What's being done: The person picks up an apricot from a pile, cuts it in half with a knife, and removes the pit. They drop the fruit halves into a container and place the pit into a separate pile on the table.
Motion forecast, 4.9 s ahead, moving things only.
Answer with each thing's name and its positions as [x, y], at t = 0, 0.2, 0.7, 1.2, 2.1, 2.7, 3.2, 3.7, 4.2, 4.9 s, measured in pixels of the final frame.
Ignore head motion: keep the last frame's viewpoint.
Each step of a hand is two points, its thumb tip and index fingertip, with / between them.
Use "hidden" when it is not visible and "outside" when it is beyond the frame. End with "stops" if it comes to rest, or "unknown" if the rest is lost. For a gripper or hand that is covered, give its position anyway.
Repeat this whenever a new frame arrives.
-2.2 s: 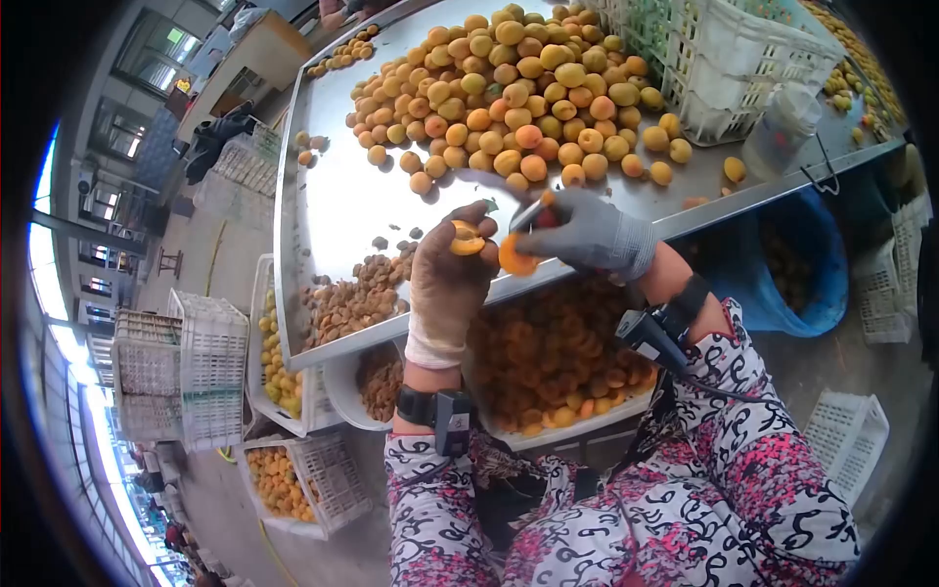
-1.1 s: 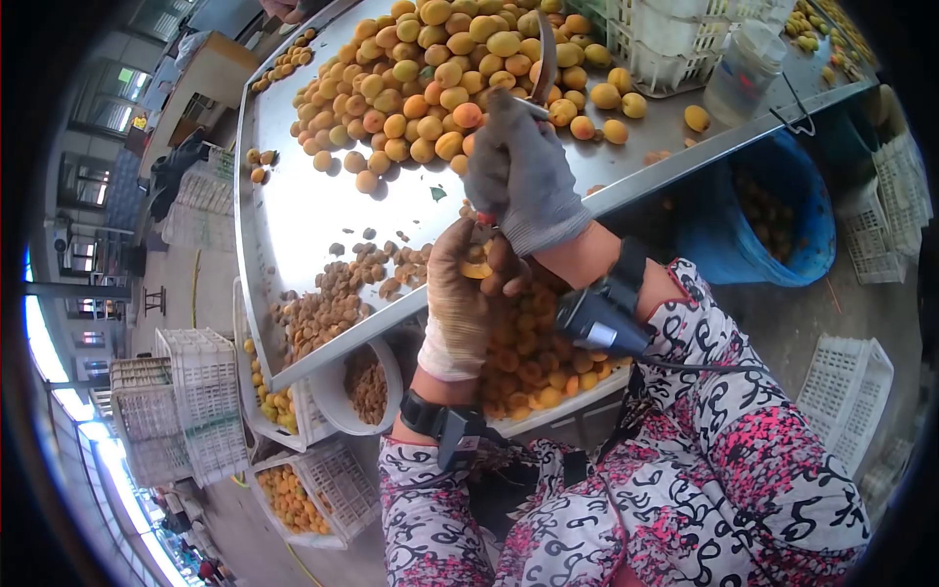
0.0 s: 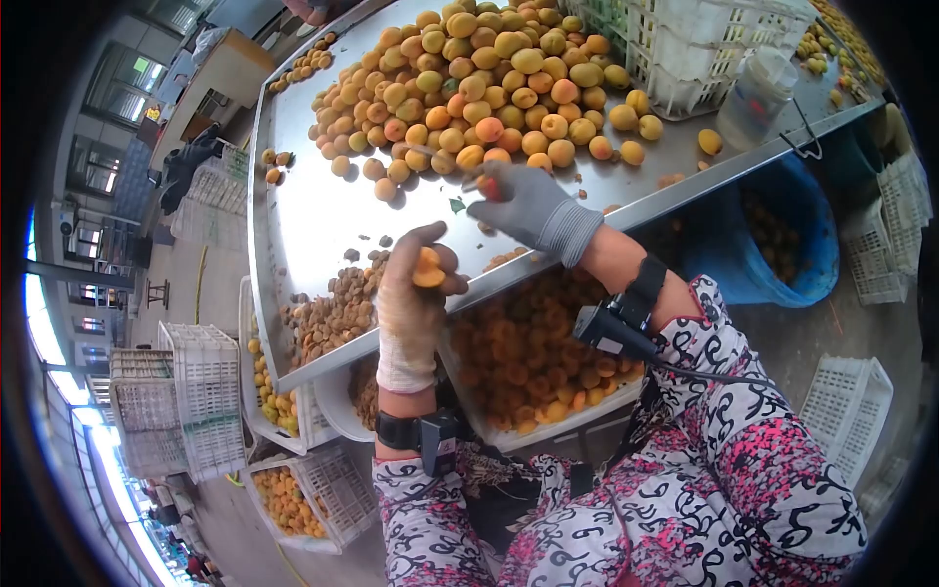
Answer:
curved knife with red handle: [478, 179] [526, 128] [610, 81] [612, 83] [561, 115] [481, 193] [458, 234] [454, 240] [455, 245] [453, 231]
apricot: hidden hidden hidden hidden [453, 180] [423, 228] [400, 230] [404, 226] [396, 220] [395, 223]
left hand: [413, 239]/[441, 229] [493, 291]/[508, 275] [561, 225]/[565, 216] [470, 162]/[453, 152] [458, 190]/[433, 177] [406, 241]/[427, 199] [375, 237]/[402, 200] [373, 231]/[405, 197] [375, 221]/[417, 202] [403, 225]/[402, 204]
right hand: [465, 208]/[475, 195] [491, 149]/[498, 150] [579, 80]/[577, 100] [580, 85]/[577, 99] [532, 119]/[527, 133] [470, 212]/[465, 220] [453, 252]/[463, 252] [450, 257]/[462, 255] [443, 261]/[459, 265] [446, 249]/[461, 248]

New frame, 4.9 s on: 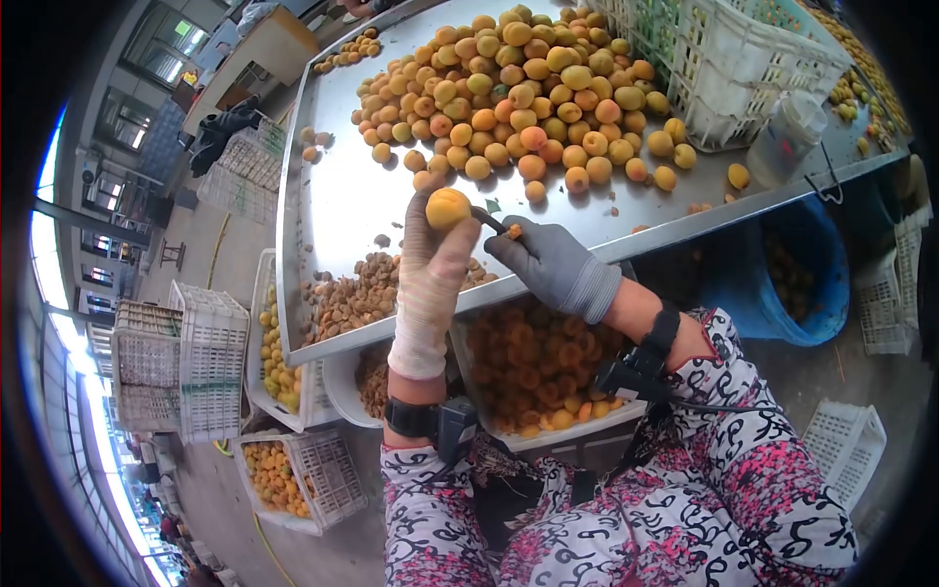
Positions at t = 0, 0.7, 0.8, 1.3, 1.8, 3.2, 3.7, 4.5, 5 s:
curved knife with red handle: [497, 227] [501, 238] [500, 236] [494, 235] [517, 197] [617, 155] [604, 165] [501, 244] [575, 155]
apricot: [448, 210] [466, 219] [467, 219] [464, 219] [513, 244] [551, 252] [536, 262] [487, 237] [486, 265]
left hand: [458, 212]/[454, 194] [444, 210]/[477, 212] [443, 205]/[477, 210] [446, 209]/[475, 216] [524, 248]/[511, 214] [535, 223]/[563, 232] [517, 233]/[543, 249] [466, 223]/[495, 214] [478, 244]/[499, 240]
right hand: [491, 243]/[501, 245] [491, 254]/[497, 229] [491, 254]/[496, 224] [484, 251]/[486, 241] [506, 206]/[497, 222] [570, 146]/[556, 159] [608, 130]/[598, 165] [487, 256]/[493, 233] [544, 167]/[551, 174]

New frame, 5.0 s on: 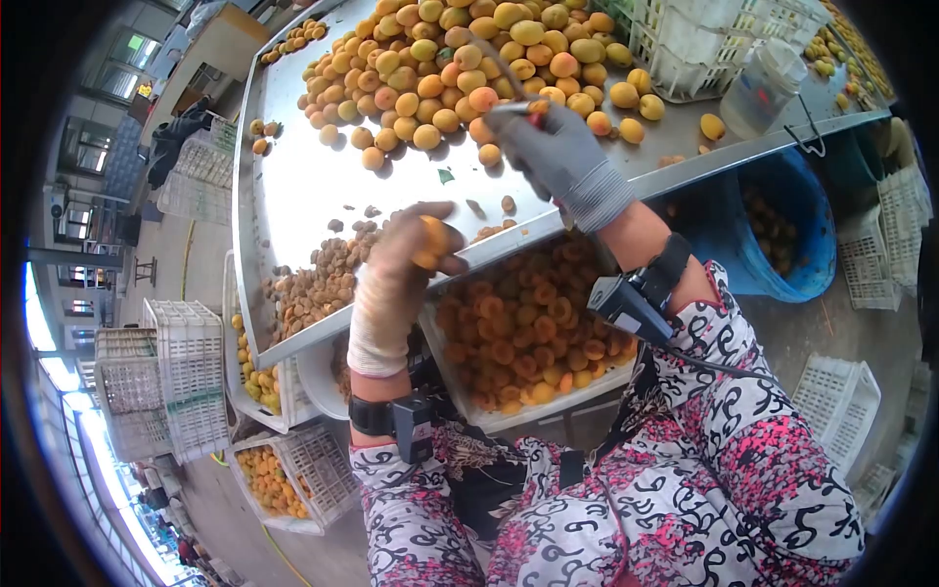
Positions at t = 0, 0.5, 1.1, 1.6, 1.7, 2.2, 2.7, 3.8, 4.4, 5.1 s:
curved knife with red handle: [522, 107] [601, 63] [598, 65] [481, 153] [477, 153] [472, 156] [445, 197] [439, 205] stops
apricot: hidden hidden [481, 129] [438, 179] [430, 183] [433, 200] [382, 194] [384, 188] [405, 194] [417, 194]
left hand: [415, 218]/[444, 210] [562, 192]/[561, 190] [506, 130]/[465, 141] [460, 202]/[422, 144] [441, 207]/[414, 153] [433, 220]/[428, 162] [402, 206]/[380, 165] [353, 190]/[396, 161] [370, 190]/[418, 174] [394, 180]/[429, 183]
right hand: [486, 124]/[497, 132] [570, 55]/[565, 82] [571, 58]/[560, 80] [447, 175]/[450, 192] [448, 183]/[445, 199] [458, 186]/[443, 195] [440, 220]/[459, 207] [426, 224]/[429, 201] [435, 229]/[442, 196] [441, 227]/[442, 189]

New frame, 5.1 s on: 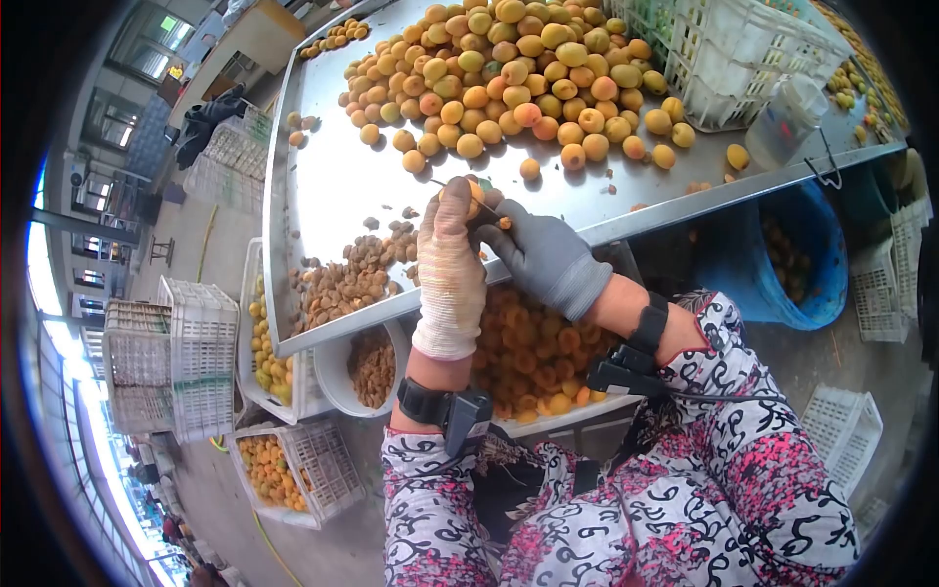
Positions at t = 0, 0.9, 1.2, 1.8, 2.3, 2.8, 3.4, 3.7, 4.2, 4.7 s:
curved knife with red handle: [493, 216] [527, 167] [536, 173] [604, 115] [632, 112] [613, 126] [508, 203] [532, 177] [576, 145] [589, 150]
apricot: [469, 200] [506, 209] [491, 193] [507, 221] [556, 234] [541, 240] [481, 209] [508, 228] hidden hidden
left hand: [451, 184]/[481, 191] [522, 217]/[492, 175] [489, 198]/[502, 181] [478, 200]/[523, 195] [535, 205]/[569, 220] [527, 207]/[574, 236] [472, 187]/[500, 192] [489, 201]/[521, 212] [599, 310]/[589, 301] [545, 369]/[530, 355]
right hand: [488, 234]/[490, 198] [500, 193]/[500, 214] [503, 180]/[503, 184] [563, 124]/[551, 152] [593, 102]/[578, 127] [612, 91]/[604, 137] [496, 229]/[503, 197] [507, 204]/[509, 177] [556, 150]/[554, 154] [583, 162]/[568, 155]

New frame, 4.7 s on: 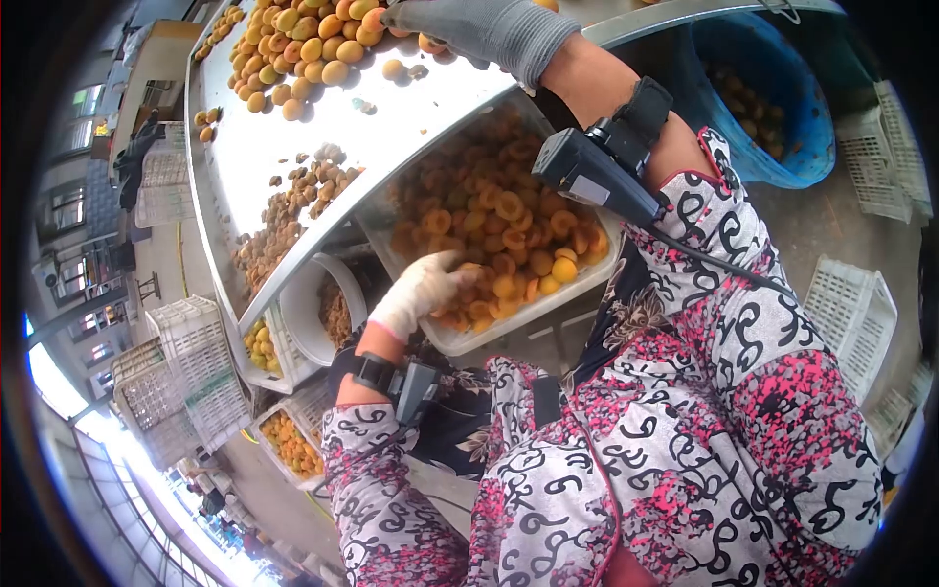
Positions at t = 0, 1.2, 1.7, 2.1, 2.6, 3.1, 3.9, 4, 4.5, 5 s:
curved knife with red handle: [403, 6] outside outside outside outside outside [304, 53] [308, 53] [306, 58] [311, 105]
apricot: hidden hidden hidden hidden [434, 19] [374, 27] [281, 106] [282, 104] [261, 114] [244, 124]
left hand: [478, 273]/[464, 261] [555, 232]/[535, 202] [499, 224]/[487, 180] [357, 125]/[347, 93] [462, 26]/outside [391, 38]/outside [308, 115]/[271, 92] [306, 109]/[262, 81] [275, 113]/[258, 86] [253, 124]/[243, 97]
right hand: [393, 20]/[386, 22] outside/[504, 11] outside/[420, 43] outside outside outside [280, 82]/[292, 89] [277, 94]/[299, 95] [284, 75]/[304, 85] [299, 128]/[335, 117]

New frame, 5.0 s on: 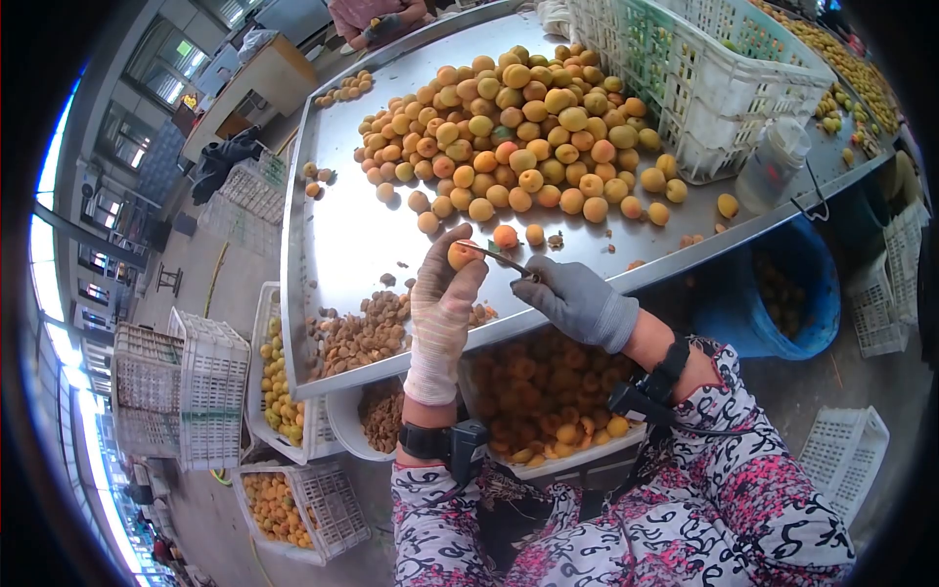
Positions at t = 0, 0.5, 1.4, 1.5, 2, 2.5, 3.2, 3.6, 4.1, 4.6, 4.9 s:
curved knife with red handle: [521, 270] [524, 275] [515, 281] [514, 278] [513, 275] [512, 274] [510, 276] [548, 235] [558, 236] [622, 192] [584, 230]
apricot: [465, 255] [467, 261] [477, 260] [476, 257] [471, 251] [475, 257] [480, 256] [528, 264] [497, 270] [561, 294] hidden
left hand: [481, 264]/[465, 229] [484, 271]/[470, 237] [478, 258]/[487, 241] [464, 252]/[486, 235] [454, 244]/[490, 235] [448, 252]/[482, 247] [451, 245]/[491, 242] [510, 261]/[526, 243] [477, 253]/[506, 237] [561, 274]/[569, 269] [568, 273]/[576, 254]
right hand: [517, 287]/[528, 284] [520, 294]/[530, 291] [507, 300]/[521, 299] [507, 293]/[515, 285] [503, 290]/[513, 284] [504, 291]/[513, 284] [504, 291]/[509, 271] [526, 252]/[531, 242] [541, 257]/[536, 253] [592, 182]/[574, 185] [536, 228]/[535, 212]

